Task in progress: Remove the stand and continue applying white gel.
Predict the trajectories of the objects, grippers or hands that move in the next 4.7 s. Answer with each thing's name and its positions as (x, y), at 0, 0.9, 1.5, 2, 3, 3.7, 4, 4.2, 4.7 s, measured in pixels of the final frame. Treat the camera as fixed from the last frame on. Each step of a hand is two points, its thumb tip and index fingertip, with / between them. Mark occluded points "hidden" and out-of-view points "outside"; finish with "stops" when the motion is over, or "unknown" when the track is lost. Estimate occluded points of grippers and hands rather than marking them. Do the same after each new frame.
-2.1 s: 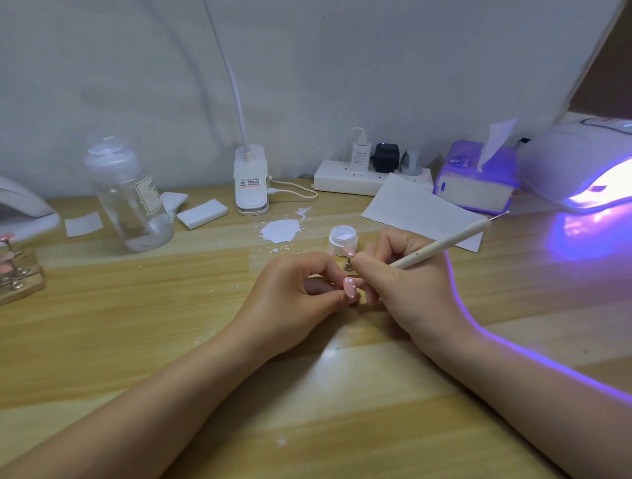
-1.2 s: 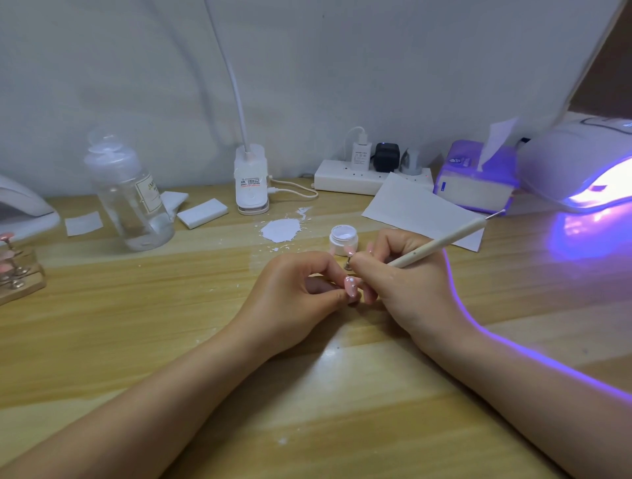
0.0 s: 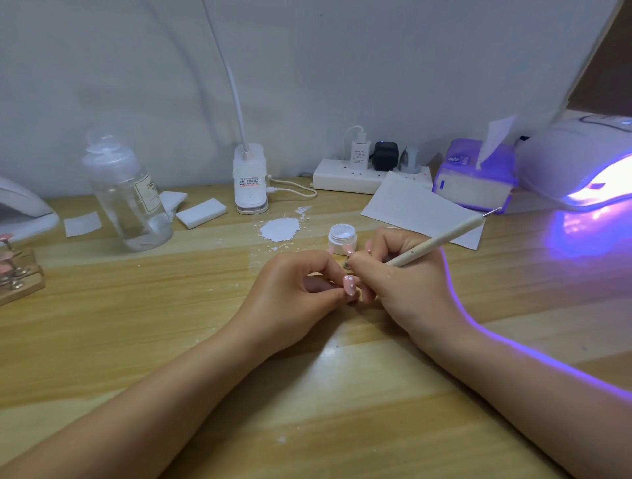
right hand: (346, 259)/(378, 278) (343, 255)/(378, 277) (343, 254)/(377, 277) (345, 257)/(376, 278) (345, 257)/(376, 277) (356, 242)/(390, 263) (355, 216)/(387, 264) (349, 246)/(386, 269) (349, 266)/(380, 285)

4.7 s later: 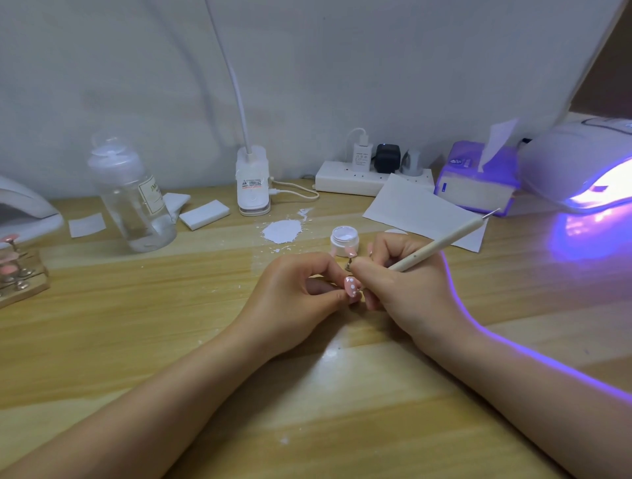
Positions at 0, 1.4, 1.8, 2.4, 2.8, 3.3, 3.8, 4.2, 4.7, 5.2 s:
white dotting pen: (431, 249) (429, 248) (429, 248) (435, 247) (454, 256) (438, 255) (430, 253) stops
left hand: (355, 293)/(354, 296) (357, 294)/(355, 296) (357, 293)/(355, 297) (360, 290)/(354, 298) (368, 288)/(368, 287) (355, 294)/(375, 289) stops
right hand: (351, 269)/(382, 288) (350, 269)/(377, 287) (350, 266)/(378, 285) (351, 257)/(384, 279) (358, 224)/(385, 240) (346, 235)/(386, 263) (351, 257)/(389, 271) stops

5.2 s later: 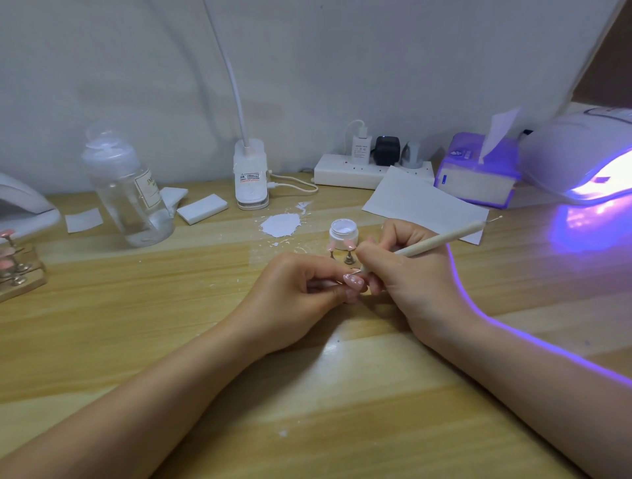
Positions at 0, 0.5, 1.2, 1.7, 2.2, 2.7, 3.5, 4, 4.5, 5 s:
right hand: (350, 250)/(385, 261) (345, 247)/(383, 262) (349, 227)/(387, 255) (344, 243)/(382, 257) (342, 253)/(385, 263) (343, 251)/(384, 264) (348, 252)/(385, 262) (344, 252)/(389, 262) (347, 252)/(385, 262) (349, 250)/(387, 262)

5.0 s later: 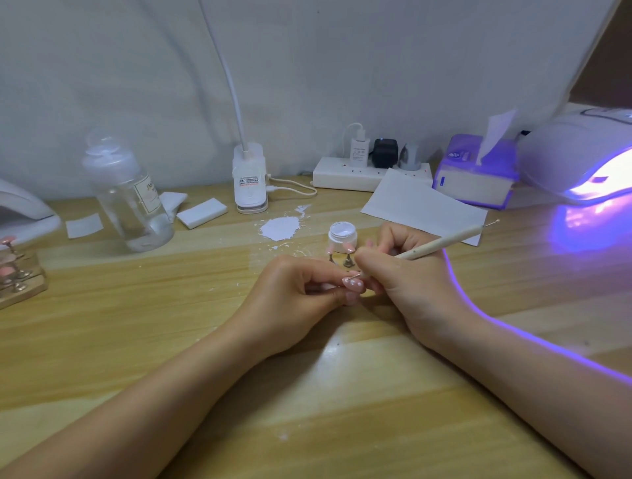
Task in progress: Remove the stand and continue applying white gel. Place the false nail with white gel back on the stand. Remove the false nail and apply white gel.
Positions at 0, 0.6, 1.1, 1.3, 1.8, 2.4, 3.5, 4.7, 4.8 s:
white dotting pen: (428, 248) (440, 246) (445, 243) (447, 243) (445, 243) (441, 242) (442, 243) (446, 241) (449, 240)
pink false nail on metal stand: (353, 284) (353, 285) (347, 265) (327, 248) (309, 252) (309, 253) (303, 252) stops
left hand: (357, 294)/(371, 280) (358, 293)/(369, 283) (359, 275)/(360, 271) (343, 252)/(339, 256) (321, 251)/(316, 232) (325, 263)/(318, 242) (326, 264)/(331, 230) (340, 255)/(347, 239) (347, 266)/(349, 256)
right hand: (348, 254)/(386, 265) (361, 235)/(397, 250) (384, 204)/(394, 232) (384, 205)/(393, 232) (379, 207)/(392, 232) (375, 209)/(387, 236) (373, 211)/(387, 244) (389, 203)/(403, 246) (392, 200)/(407, 243)

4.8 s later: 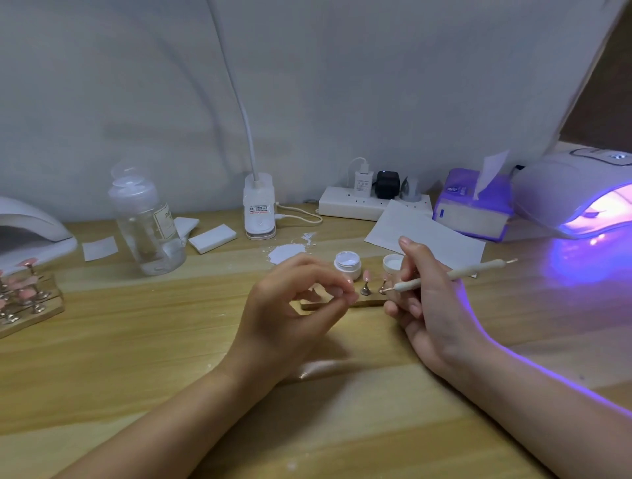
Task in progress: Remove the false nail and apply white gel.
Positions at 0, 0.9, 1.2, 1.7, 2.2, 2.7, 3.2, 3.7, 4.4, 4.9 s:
white dotting pen: (448, 276) (448, 206) (376, 214) (365, 220) (367, 221) (442, 254) (439, 284) (433, 279) stops
pink false nail on metal stand: (349, 286) (363, 319) (360, 323) (357, 319) stops
left hand: (353, 298)/(356, 289) (374, 323)/(372, 323) (368, 324)/(366, 329) (362, 322)/(363, 325) (370, 313)/(367, 319) (365, 314)/(363, 315) (359, 323)/(359, 326) stops
right hand: (395, 235)/(409, 277) (382, 185)/(403, 215) (335, 221)/(366, 230) (339, 236)/(355, 239) (340, 237)/(357, 239) (376, 220)/(378, 251) (350, 265)/(386, 301) (352, 275)/(384, 303) stops

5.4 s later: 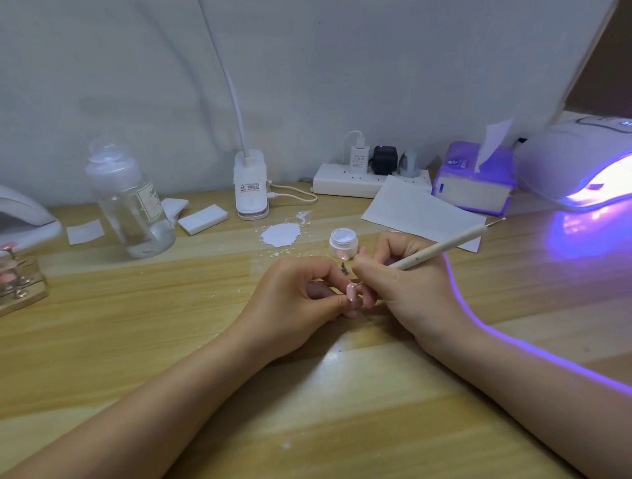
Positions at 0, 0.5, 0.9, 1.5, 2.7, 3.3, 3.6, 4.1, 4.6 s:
right hand: (346, 254)/(381, 278) (346, 252)/(383, 278) (347, 251)/(382, 277) (347, 252)/(382, 279) (352, 249)/(386, 272) (347, 259)/(380, 281) stops

